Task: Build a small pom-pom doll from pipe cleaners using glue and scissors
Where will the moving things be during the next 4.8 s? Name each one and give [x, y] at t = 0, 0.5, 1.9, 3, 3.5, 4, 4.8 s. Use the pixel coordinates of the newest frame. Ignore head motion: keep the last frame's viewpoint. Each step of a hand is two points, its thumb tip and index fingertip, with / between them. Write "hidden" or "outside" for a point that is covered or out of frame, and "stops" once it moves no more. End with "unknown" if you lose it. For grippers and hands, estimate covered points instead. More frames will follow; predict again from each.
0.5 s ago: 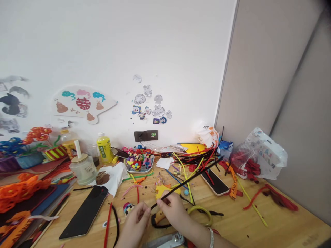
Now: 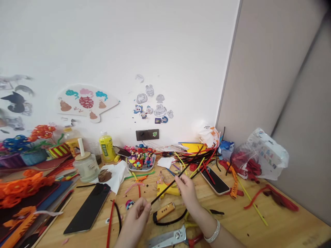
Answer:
long black pipe cleaner: [174, 181] [175, 182] [155, 203] [149, 206] [153, 211] [156, 209] [156, 206]
small yellow lighter: hidden hidden [173, 168] [161, 196] [162, 206] [169, 191] [169, 195]
left hand: [154, 201]/[147, 215] [149, 195]/[157, 200] [154, 208]/[149, 220] [148, 206]/[146, 221] [154, 208]/[152, 222] [154, 209]/[155, 223] [154, 211]/[155, 225]
right hand: [176, 176]/[179, 186] [171, 183]/[167, 183] [174, 174]/[171, 170] [157, 199]/[160, 204] [158, 205]/[157, 208] [160, 192]/[164, 200] [160, 198]/[160, 201]

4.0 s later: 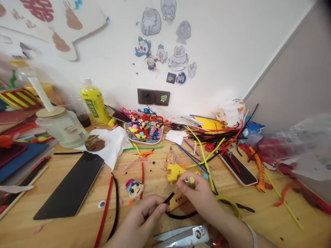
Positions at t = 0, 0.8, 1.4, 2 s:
long black pipe cleaner: [168, 199] [168, 196] [166, 192] [167, 192]
small yellow lighter: [190, 180] [187, 184] [180, 188] [180, 186]
right hand: [177, 182]/[180, 190] [174, 185]/[174, 188] [179, 187]/[183, 197] [180, 185]/[183, 196]

